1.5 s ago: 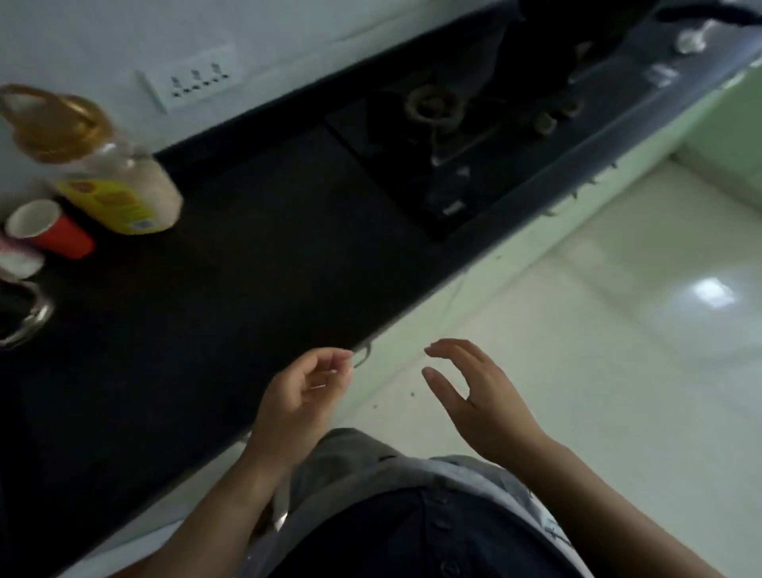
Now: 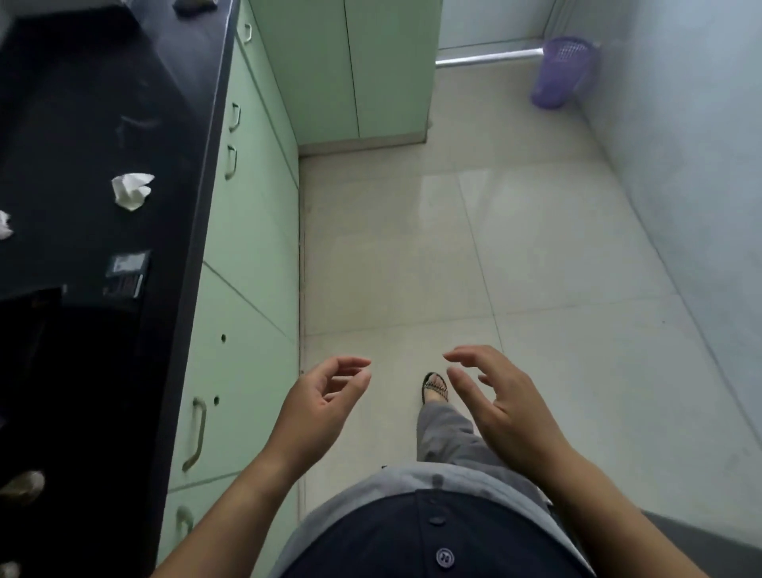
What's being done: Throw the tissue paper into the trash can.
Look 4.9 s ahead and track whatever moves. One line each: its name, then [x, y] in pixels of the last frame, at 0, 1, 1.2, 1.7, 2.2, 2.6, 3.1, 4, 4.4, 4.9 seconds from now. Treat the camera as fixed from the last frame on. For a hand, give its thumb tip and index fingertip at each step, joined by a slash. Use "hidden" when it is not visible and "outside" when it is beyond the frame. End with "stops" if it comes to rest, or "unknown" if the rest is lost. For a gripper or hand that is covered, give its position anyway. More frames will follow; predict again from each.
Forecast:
large crumpled white tissue: [132, 191] [132, 191] [132, 191] [132, 191] [129, 195] [120, 207] [16, 223] [53, 241] [73, 233] [136, 150]
left hand: [367, 371]/[372, 365] [206, 40]/[212, 47] [168, 48]/[175, 59] [98, 133]/[89, 141] [108, 202]/[78, 218] [73, 233]/[38, 248] [53, 249]/[29, 266] [52, 248]/[29, 265] [52, 242]/[30, 261] [78, 153]/[67, 173]
right hand: [447, 369]/[438, 358] [239, 12]/[243, 35] [194, 24]/[203, 51] [92, 73]/[93, 93] [115, 179]/[92, 197] [101, 194]/[88, 204] outside [39, 229]/[22, 237] [56, 223]/[38, 229] [104, 134]/[110, 139]

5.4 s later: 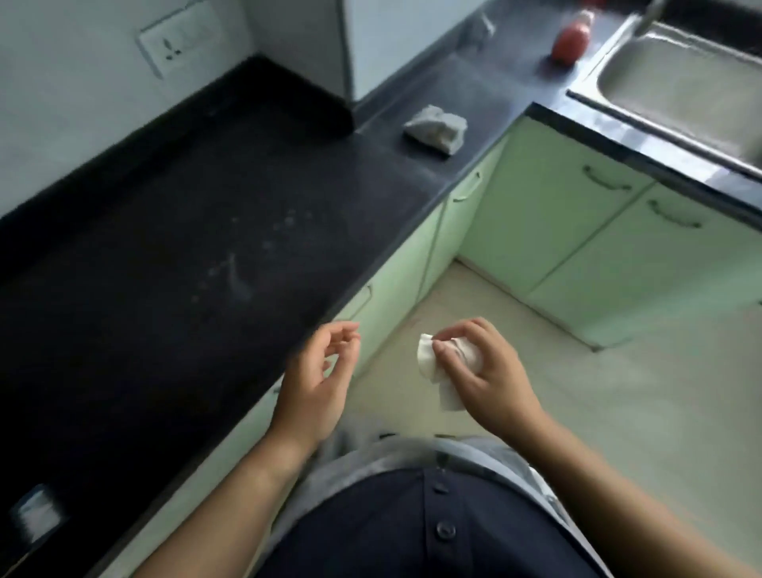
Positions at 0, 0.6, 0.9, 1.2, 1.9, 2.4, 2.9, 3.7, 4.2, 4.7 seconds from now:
large crumpled white tissue: [444, 362] outside outside outside outside outside outside outside outside outside
left hand: [359, 344]/[367, 330] outside outside outside outside outside outside outside outside outside
right hand: [433, 344]/[432, 348] outside outside outside outside outside outside outside outside outside

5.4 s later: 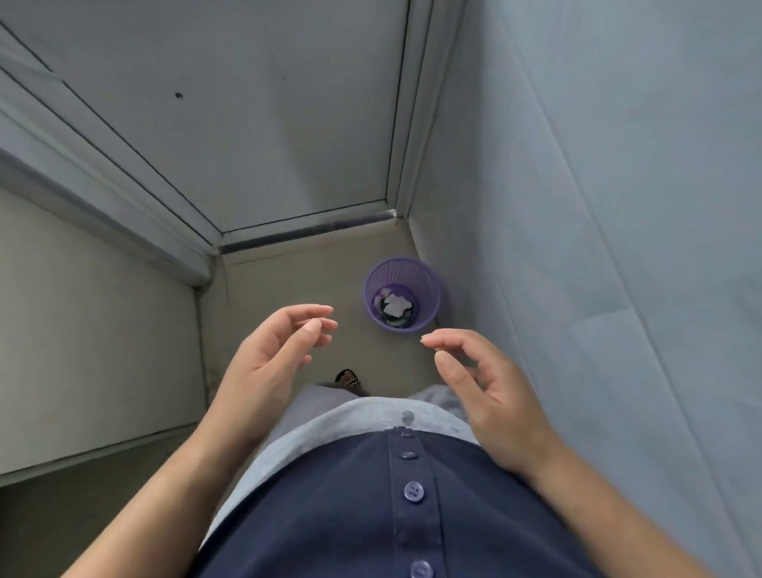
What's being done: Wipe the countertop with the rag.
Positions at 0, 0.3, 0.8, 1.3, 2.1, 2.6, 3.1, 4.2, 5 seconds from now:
left hand: [317, 327]/[339, 313] [303, 486]/[318, 459] outside outside unknown
right hand: [441, 358]/[419, 346] [421, 465]/[398, 452] outside outside outside unknown

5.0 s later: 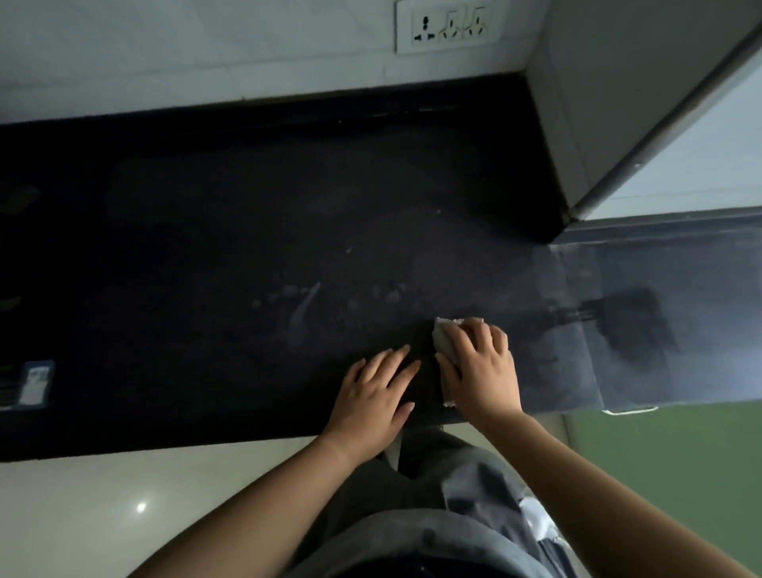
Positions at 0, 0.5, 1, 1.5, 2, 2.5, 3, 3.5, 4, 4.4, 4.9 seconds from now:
gray rag: [449, 352] [426, 301] [391, 293] [360, 296] [337, 301] [310, 319] [267, 332] [290, 320] [329, 266] [430, 236] [421, 239]
left hand: [412, 401]/[417, 359] [406, 399]/[403, 362] [319, 379]/[304, 352] [225, 333]/[214, 305] [207, 333]/[210, 302] [208, 338]/[210, 304] [208, 339]/[210, 307] [206, 328]/[214, 298] [262, 263]/[261, 236] [347, 235]/[343, 211] [347, 235]/[342, 208]
right hand: [441, 349]/[449, 326] [419, 299]/[423, 274] [383, 292]/[390, 270] [346, 294]/[358, 275] [322, 296]/[341, 279] [289, 311]/[302, 290] [243, 336]/[258, 313] [271, 321]/[283, 299] [319, 264]/[327, 243] [425, 228]/[436, 212] [417, 233]/[423, 214]

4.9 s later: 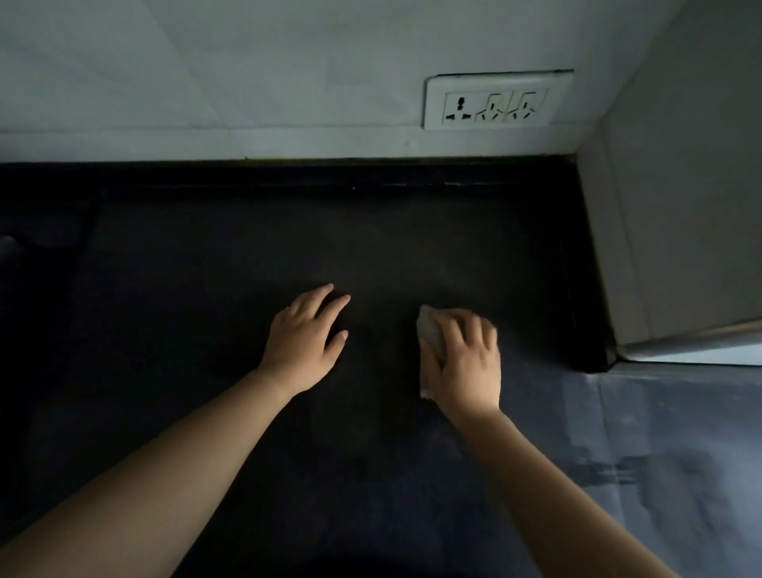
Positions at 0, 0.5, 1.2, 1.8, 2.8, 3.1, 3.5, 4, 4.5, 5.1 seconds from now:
gray rag: [431, 341] [370, 400] [236, 426] [170, 471] [219, 442] [161, 444] [182, 374] [261, 449] [344, 490] [383, 523]
left hand: [344, 331]/[343, 295] [251, 366]/[254, 330] [129, 414]/[149, 369] [108, 464]/[126, 414] [99, 488]/[118, 437] [98, 487]/[116, 435] [113, 434]/[128, 389] [118, 440]/[134, 392] [243, 499]/[265, 450] [266, 500]/[279, 449]
right hand: [427, 340]/[436, 317] [361, 405]/[372, 377] [223, 431]/[241, 401] [156, 485]/[175, 449] [212, 440]/[232, 417] [148, 445]/[169, 414] [172, 375]/[192, 349] [249, 448]/[275, 424] [335, 488]/[360, 465] [373, 523]/[394, 493]

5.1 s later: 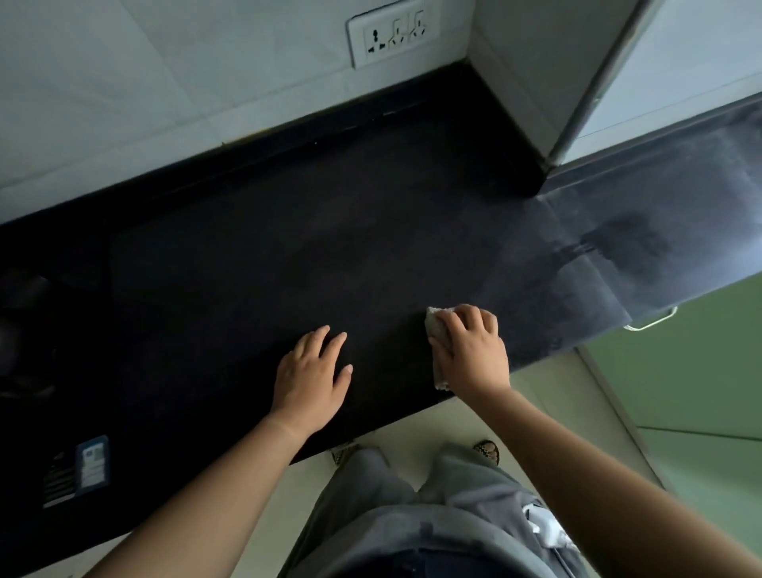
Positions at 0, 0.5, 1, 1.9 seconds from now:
gray rag: [439, 338] [641, 415] outside [716, 197]
left hand: [348, 364]/[341, 331] [549, 389]/[542, 356] [682, 340]/[693, 324] [673, 227]/[644, 205]
right hand: [432, 340]/[438, 316] [637, 401]/[634, 379] outside [711, 191]/[698, 174]

